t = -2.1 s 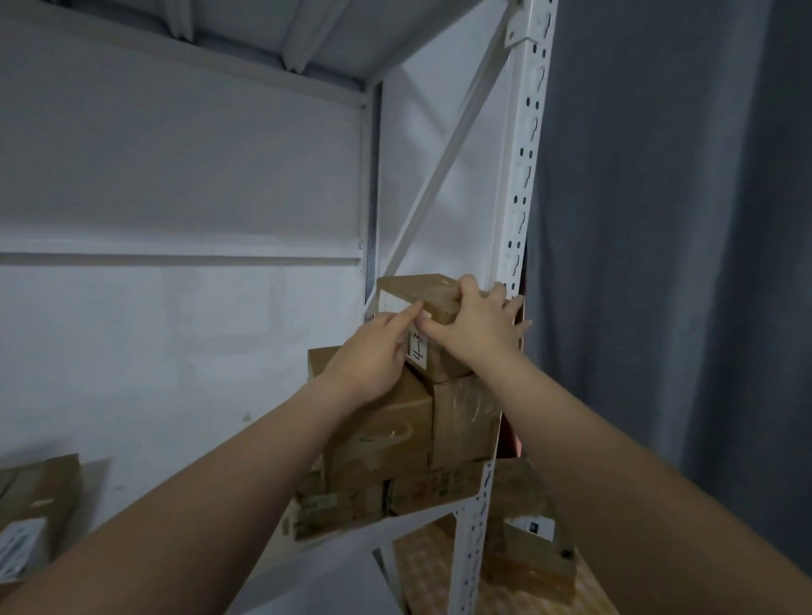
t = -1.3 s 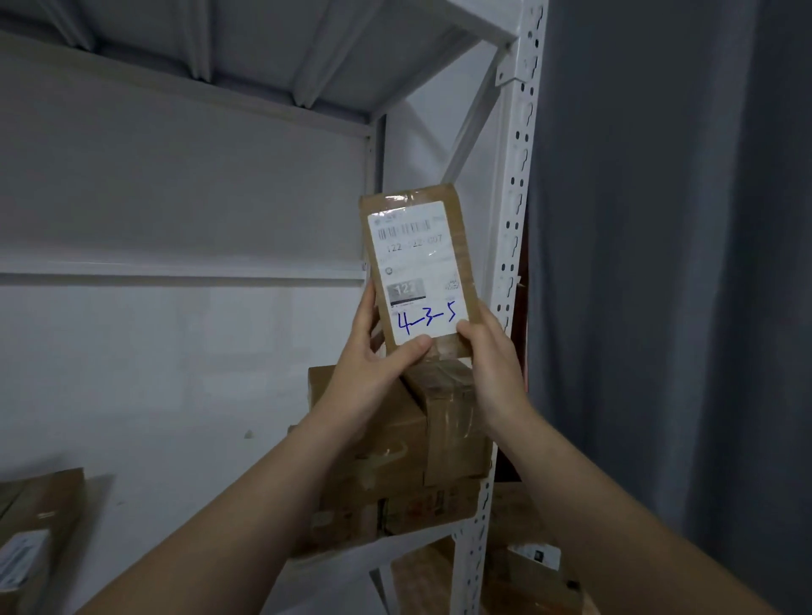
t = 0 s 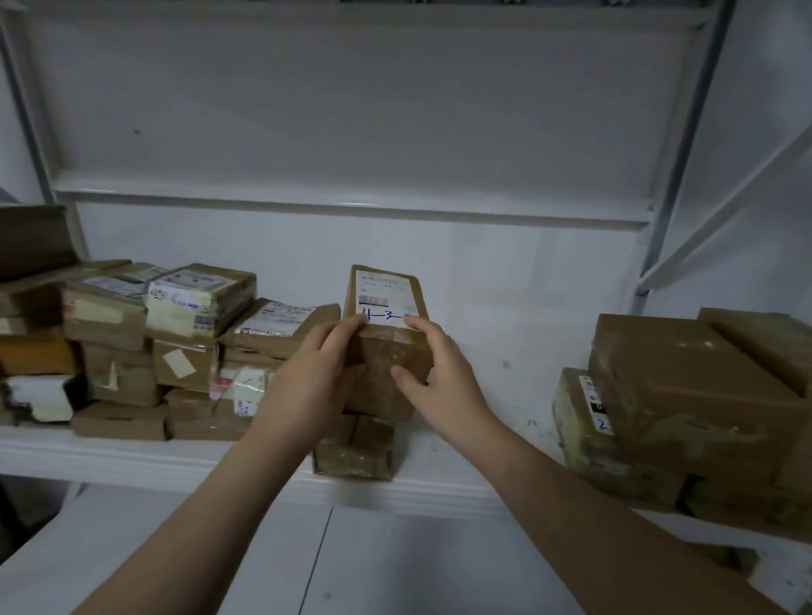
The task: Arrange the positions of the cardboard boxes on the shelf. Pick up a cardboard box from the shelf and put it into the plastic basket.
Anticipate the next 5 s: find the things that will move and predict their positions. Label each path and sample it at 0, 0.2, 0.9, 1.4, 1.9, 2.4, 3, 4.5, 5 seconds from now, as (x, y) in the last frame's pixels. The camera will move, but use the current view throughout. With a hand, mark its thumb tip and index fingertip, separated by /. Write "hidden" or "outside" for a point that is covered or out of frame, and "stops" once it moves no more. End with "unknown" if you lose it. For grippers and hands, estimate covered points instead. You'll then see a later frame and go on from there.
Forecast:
small cardboard box marked 4-3-5: (384, 340) (368, 355) (371, 360) (367, 363) (367, 363) (367, 363) (367, 363) (367, 363) hidden
brown cardboard box marked 2-2-2: (685, 397) (685, 397) (685, 397) (685, 397) (673, 387) (613, 348) (587, 290) (603, 469) outside
left hand: (355, 363)/(360, 307) (333, 376)/(332, 338) (344, 360)/(350, 333) (551, 423)/(559, 389) (697, 428)/(684, 353) (618, 414)/(576, 346) (599, 316)/(526, 280) (500, 505)/(502, 411) outside
right hand: (391, 368)/(401, 315) (374, 367)/(381, 326) (391, 372)/(397, 335) (654, 421)/(660, 385) (776, 445)/(800, 398) (723, 381)/(718, 364) (617, 394)/(680, 316) (593, 606)/(694, 546) unknown

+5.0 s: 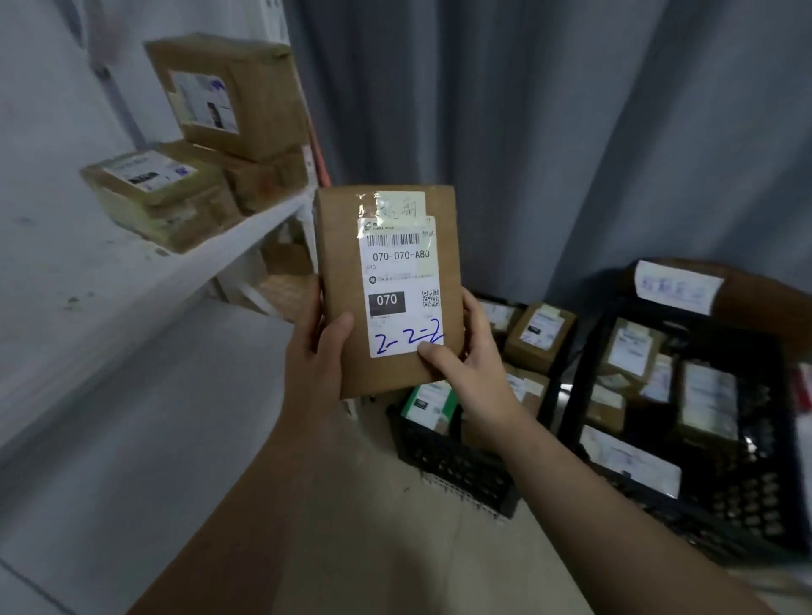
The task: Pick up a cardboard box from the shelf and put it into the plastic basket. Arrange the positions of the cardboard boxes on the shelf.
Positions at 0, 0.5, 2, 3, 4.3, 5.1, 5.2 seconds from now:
brown cardboard box marked 2-2-2: (390, 287) (687, 352) (729, 360) hidden hidden hidden hidden
small taped cardboard box marked 2-1-8: (161, 197) (161, 197) (161, 197) (161, 197) (159, 181) (106, 150) (96, 156)
left hand: (352, 314)/(330, 269) (630, 352)/(621, 335) (705, 378)/(682, 364) (618, 308)/(597, 282) (175, 215)/(141, 180) (115, 209)/(46, 175) (106, 217)/(46, 180)
right hand: (421, 343)/(450, 287) (702, 398)/(721, 361) (751, 403)/(744, 387) (684, 275)/(654, 243) (193, 198)/(185, 157) (161, 191)/(155, 132) (154, 195)/(146, 137)

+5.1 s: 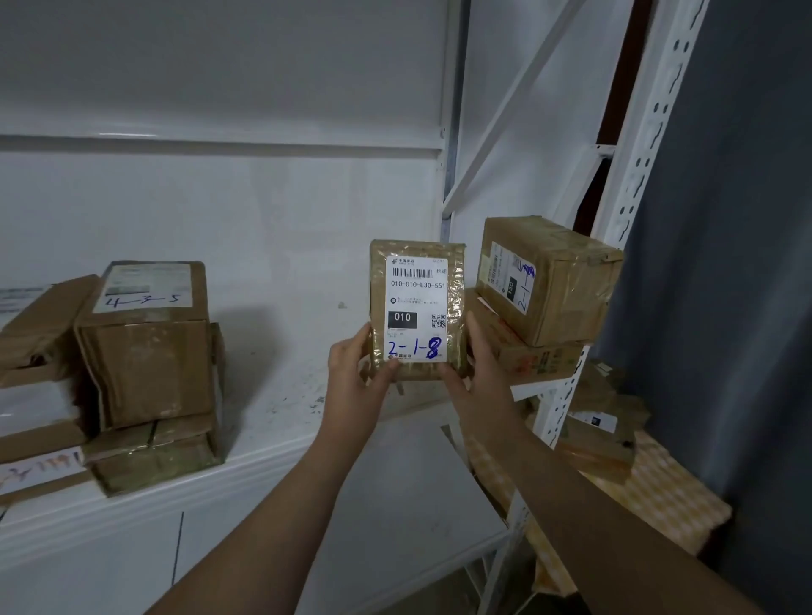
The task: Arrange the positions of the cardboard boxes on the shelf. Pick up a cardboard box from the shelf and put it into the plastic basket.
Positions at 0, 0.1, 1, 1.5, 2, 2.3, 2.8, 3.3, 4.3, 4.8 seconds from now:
small taped cardboard box marked 2-1-8: (417, 308) (408, 311) (315, 350) (272, 361) (266, 372) stops
brown cardboard box labelled 150, marked 2-1-5: (547, 279) (547, 279) (547, 279) (547, 279) (547, 279) (533, 277) (544, 238) (558, 240) (573, 290) (628, 562)
left hand: (394, 361)/(368, 318) (384, 365)/(365, 324) (278, 423)/(298, 365) (254, 427)/(268, 405) (365, 357)/(370, 331) (457, 342)/(460, 331) (528, 291)/(500, 255) (550, 270)/(502, 212) (534, 332)/(497, 252) outside/(538, 460)
right hand: (436, 361)/(462, 309) (428, 363)/(452, 312) (341, 400)/(344, 354) (308, 399)/(301, 363) (458, 316)/(462, 289) (531, 278)/(577, 239) (567, 260)/(614, 252) (598, 284)/(620, 257) (598, 346)/(646, 301) outside

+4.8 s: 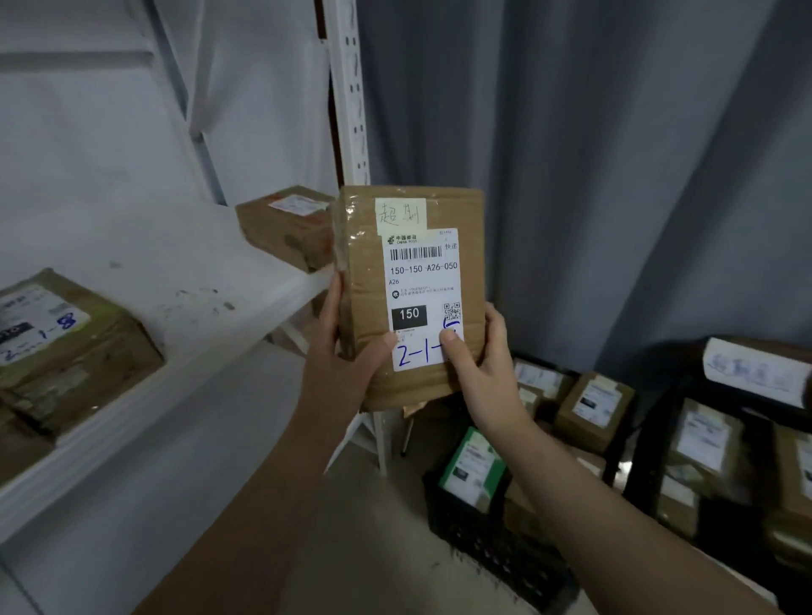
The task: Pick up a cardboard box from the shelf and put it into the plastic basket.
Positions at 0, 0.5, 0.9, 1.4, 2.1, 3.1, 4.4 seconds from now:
brown cardboard box labelled 150, marked 2-1-5: (412, 294) (667, 451) outside outside (743, 565) outside hidden
flat cardboard box with red print: (289, 226) (289, 226) (289, 226) (289, 226) (289, 226) (289, 226) (311, 219)
left hand: (393, 339)/(346, 266) (626, 458)/(607, 410) outside/(805, 507) outside/(784, 525) (725, 566)/(706, 514) (738, 493)/(714, 451) (334, 262)/(317, 208)
right hand: (440, 331)/(465, 301) (691, 490)/(703, 462) outside outside (783, 573)/(787, 552) (802, 480)/(774, 439) (362, 231)/(368, 215)

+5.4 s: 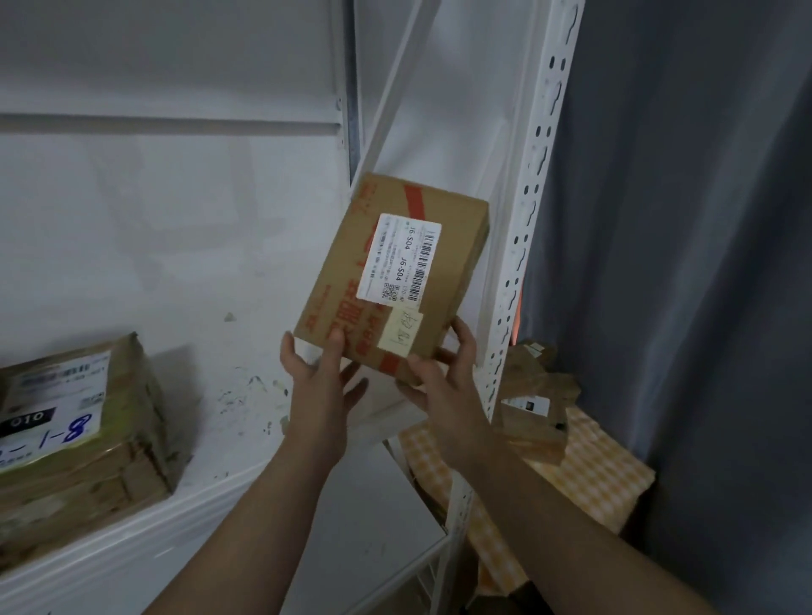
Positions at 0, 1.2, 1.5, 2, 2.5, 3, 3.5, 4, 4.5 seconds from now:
flat cardboard box with red print: (395, 276) (404, 273) (408, 299) (384, 356) outside hidden hidden hidden hidden
left hand: (346, 328)/(299, 318) (351, 294)/(287, 236) (335, 312)/(296, 301) (302, 362)/(274, 333) outside/(409, 563) unknown
right hand: (408, 353)/(441, 312) (469, 302)/(484, 236) (485, 292)/(511, 264) (440, 404)/(525, 306) outside unknown

